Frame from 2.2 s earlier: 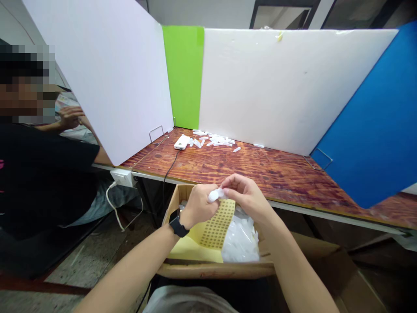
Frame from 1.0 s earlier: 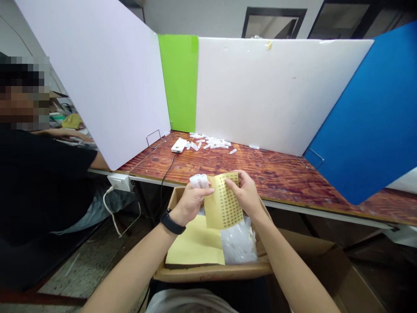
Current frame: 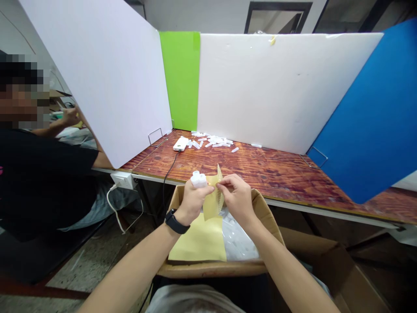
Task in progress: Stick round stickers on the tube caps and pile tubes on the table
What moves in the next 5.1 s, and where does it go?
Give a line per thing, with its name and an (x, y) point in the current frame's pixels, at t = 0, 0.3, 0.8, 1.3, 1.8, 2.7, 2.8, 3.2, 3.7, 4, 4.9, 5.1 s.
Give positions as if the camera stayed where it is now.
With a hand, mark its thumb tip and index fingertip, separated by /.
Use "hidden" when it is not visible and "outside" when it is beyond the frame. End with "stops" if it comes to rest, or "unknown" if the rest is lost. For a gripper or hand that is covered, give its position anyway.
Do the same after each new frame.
yellow sheet of round stickers: (214, 194) (214, 196) (213, 200) (217, 211) (214, 214) (218, 208) (217, 202) (222, 198) (221, 200) (219, 201) (211, 227) (209, 225)
bunch of white plastic tubes: (199, 180) (197, 180) (198, 180) (198, 180) (198, 180) (202, 180) (208, 181) (213, 184) (212, 186) (212, 186) (220, 201) (220, 198)
left hand: (215, 187)/(208, 186) (215, 187)/(207, 185) (215, 186)/(208, 185) (214, 190)/(207, 186) (214, 191)/(208, 187) (214, 190)/(208, 186) (216, 188)/(212, 186) (215, 185)/(214, 185) (215, 185)/(213, 186) (214, 187)/(213, 186) (225, 202)/(227, 205) (229, 207)/(230, 200)
right hand: (221, 184)/(220, 187) (220, 184)/(218, 184) (221, 185)/(214, 182) (219, 189)/(213, 190) (219, 191)/(216, 193) (228, 181)/(229, 185) (227, 178)/(227, 182) (220, 183)/(221, 189) (220, 184)/(219, 189) (218, 185)/(219, 186) (220, 190)/(219, 197) (221, 181)/(225, 194)

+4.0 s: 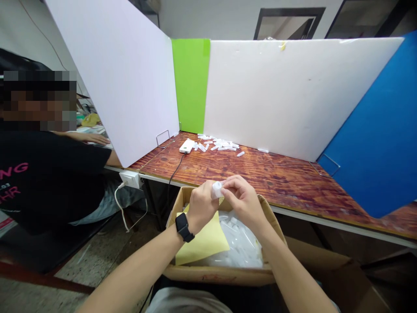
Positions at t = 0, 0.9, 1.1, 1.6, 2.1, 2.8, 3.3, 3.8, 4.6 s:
yellow sheet of round stickers: (223, 205) (214, 231) (212, 229) (209, 202) (212, 203) (220, 193) (213, 190) stops
bunch of white plastic tubes: (216, 190) (224, 206) (224, 203) (232, 167) (237, 143) hidden hidden hidden hidden
left hand: (219, 191)/(218, 189) (230, 207)/(232, 210) (233, 212)/(235, 205) (200, 187)/(206, 181) (204, 186)/(209, 183) (219, 192)/(220, 188) (208, 186)/(203, 170) (212, 188)/(208, 173) (212, 190)/(208, 177)
right hand: (223, 189)/(224, 190) (225, 194)/(223, 201) (226, 186)/(229, 198) (218, 201)/(229, 210) (239, 165)/(237, 168) (231, 175)/(231, 174) (239, 240)/(241, 235) (231, 237)/(234, 223) (230, 230)/(238, 233)

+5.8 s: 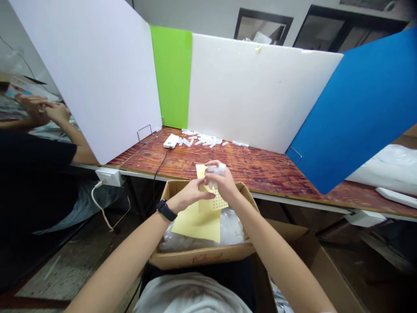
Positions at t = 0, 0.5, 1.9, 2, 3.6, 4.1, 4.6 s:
yellow sheet of round stickers: (210, 190) (212, 194) (208, 187) (208, 187) (203, 169) (203, 175) (202, 181)
bunch of white plastic tubes: (216, 171) (209, 180) (192, 177) (191, 177) (203, 179) (201, 179) (199, 178)
left hand: (215, 196)/(216, 184) (214, 193)/(216, 183) (208, 184)/(205, 181) (207, 184)/(204, 182) (210, 185)/(213, 183) unknown
right hand: (208, 176)/(209, 167) (198, 182)/(198, 177) (216, 169)/(219, 161) (217, 168)/(222, 160) unknown

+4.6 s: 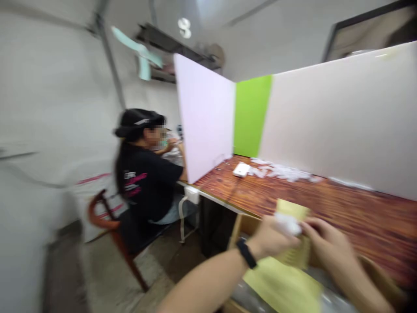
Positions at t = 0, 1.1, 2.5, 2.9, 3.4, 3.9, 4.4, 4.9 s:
yellow sheet of round stickers: (293, 230) (291, 214) (292, 212) (300, 232) (292, 233) (283, 222) stops
bunch of white plastic tubes: (288, 225) (293, 233) (293, 236) (287, 228) (275, 217) stops
white capped plastic tube: hidden hidden (298, 230) (330, 225) (305, 181) hidden hidden hidden
left hand: (306, 243)/(306, 235) (293, 229)/(289, 239) (298, 231)/(294, 236) (295, 234)/(298, 238) (287, 226)/(288, 223) (288, 223)/(285, 212) stops
right hand: (300, 224)/(301, 230) (311, 231)/(313, 236) (313, 232)/(301, 225) (344, 226)/(332, 223) (316, 209)/(312, 206) (292, 220)/(286, 217) (297, 221)/(295, 225) (296, 221)/(291, 224)

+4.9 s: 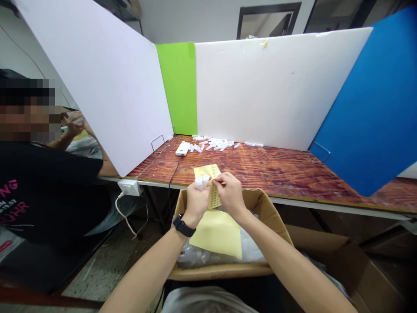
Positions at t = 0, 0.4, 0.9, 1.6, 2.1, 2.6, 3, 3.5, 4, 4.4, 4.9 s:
yellow sheet of round stickers: (210, 185) (212, 187) (212, 175) (207, 175) (218, 190) (211, 195) (213, 196) (214, 191) (212, 190) (216, 192) (220, 192)
bunch of white plastic tubes: (202, 182) (199, 182) (210, 188) (209, 189) (208, 188) (198, 180) (200, 185) (205, 186) (202, 185) (212, 188) (217, 194)
white capped plastic tube: (205, 180) (203, 181) (213, 185) (213, 186) (218, 185) (225, 148) hidden hidden hidden hidden hidden
left hand: (212, 186)/(211, 178) (210, 185)/(209, 177) (213, 185)/(218, 179) (209, 187)/(214, 179) (219, 190)/(220, 182) (208, 186)/(208, 179) (212, 186)/(212, 180) (213, 187)/(214, 181) (212, 186)/(212, 180) (216, 187)/(220, 184) (220, 195)/(222, 201)
right hand: (217, 181)/(214, 184) (219, 179)/(220, 182) (218, 183)/(220, 187) (215, 185)/(215, 181) (222, 184)/(219, 178) (237, 167)/(235, 166) (215, 187)/(213, 189) (219, 186)/(218, 190) (219, 187)/(217, 189) (218, 186)/(220, 189) (221, 195)/(222, 195)

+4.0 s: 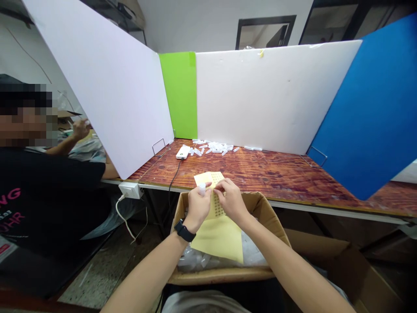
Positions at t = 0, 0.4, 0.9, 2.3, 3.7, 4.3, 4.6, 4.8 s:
yellow sheet of round stickers: (212, 192) (215, 194) (219, 194) (216, 203) (206, 185) (195, 178) (195, 180) (194, 182)
blank yellow backing sheet: (218, 239) (218, 239) (218, 239) (218, 239) (224, 248) (243, 196) (247, 188) (269, 198)
bunch of white plastic tubes: (202, 188) (211, 191) (216, 196) (215, 199) hidden hidden hidden hidden
left hand: (211, 188)/(211, 182) (215, 189)/(219, 187) (219, 197)/(221, 203) (222, 208)/(224, 203) (197, 187)/(200, 176) (186, 183)/(185, 172) (187, 186)/(185, 174) (187, 188)/(185, 176)
right hand: (218, 189)/(216, 191) (217, 188)/(219, 191) (220, 196)/(221, 197) (223, 196)/(218, 195) (225, 230)/(224, 227) (243, 191)/(242, 187) (250, 189)/(245, 180) (261, 186)/(253, 181)

